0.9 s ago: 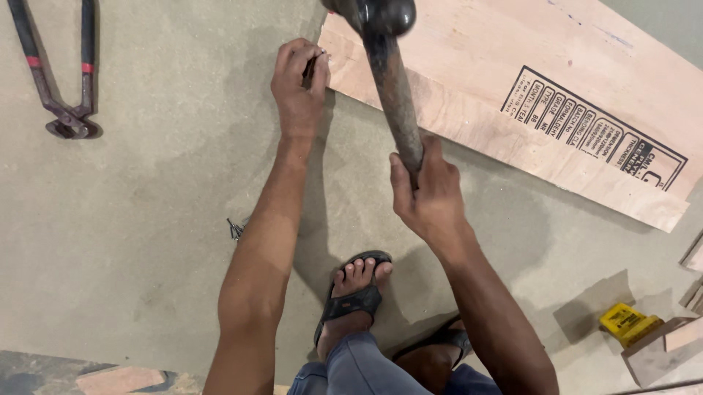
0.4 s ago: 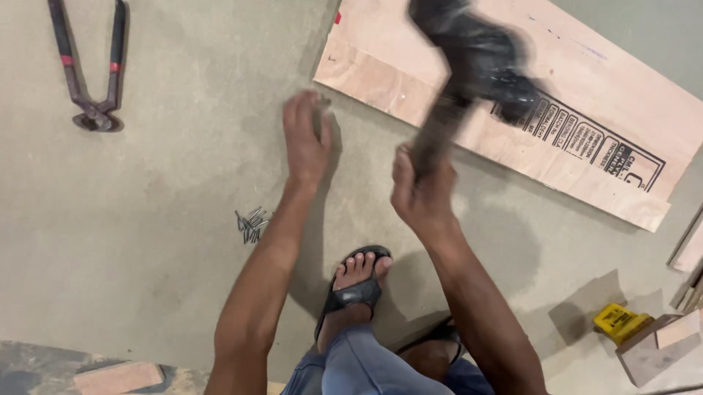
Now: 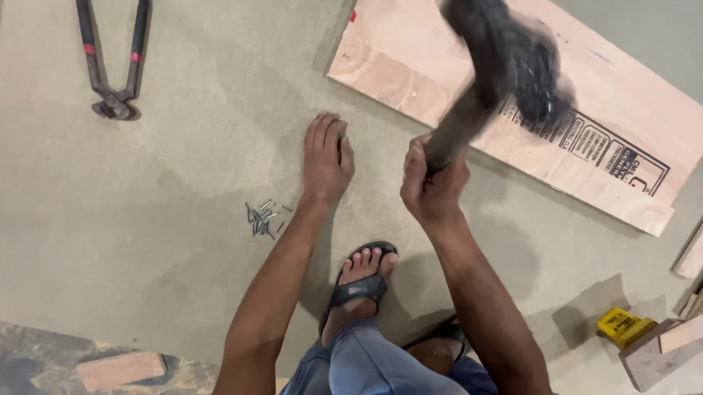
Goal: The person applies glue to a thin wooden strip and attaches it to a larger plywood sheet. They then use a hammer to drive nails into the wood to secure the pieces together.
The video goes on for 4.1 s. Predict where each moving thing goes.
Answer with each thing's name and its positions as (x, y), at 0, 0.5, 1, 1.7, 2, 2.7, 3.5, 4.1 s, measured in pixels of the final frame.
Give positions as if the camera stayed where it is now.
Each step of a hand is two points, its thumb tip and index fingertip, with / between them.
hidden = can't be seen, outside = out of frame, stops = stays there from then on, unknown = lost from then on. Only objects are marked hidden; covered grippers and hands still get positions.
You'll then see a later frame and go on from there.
ball-peen hammer: (478, 97) (459, 94) (376, 88) (446, 80) (390, 70) (454, 110) (342, 183) (369, 192)
left hand: (343, 141)/(343, 124) (343, 140)/(343, 124) (345, 141)/(344, 124) (343, 142)/(343, 126) (342, 141)/(342, 125) (343, 144)/(343, 127) (330, 99)/(324, 59) (439, 143)/(466, 106)
right hand: (407, 146)/(416, 143) (398, 141)/(408, 138) (381, 132)/(398, 121) (404, 141)/(414, 140) (387, 130)/(399, 125) (389, 147)/(401, 140) (366, 210)/(377, 190) (408, 194)/(417, 189)

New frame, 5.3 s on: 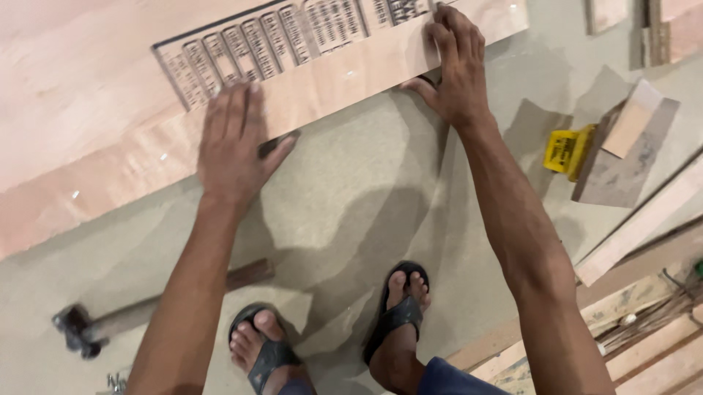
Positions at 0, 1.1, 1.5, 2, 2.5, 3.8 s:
plywood sheet with attached wooden strip: (209, 66) (194, 52) (204, 12) hidden outside (176, 122)
left hand: (294, 141)/(253, 86) (310, 128)/(260, 67) (345, 115)/(263, 27) unknown
right hand: (399, 87)/(432, 28) outside/(519, 15) outside unknown

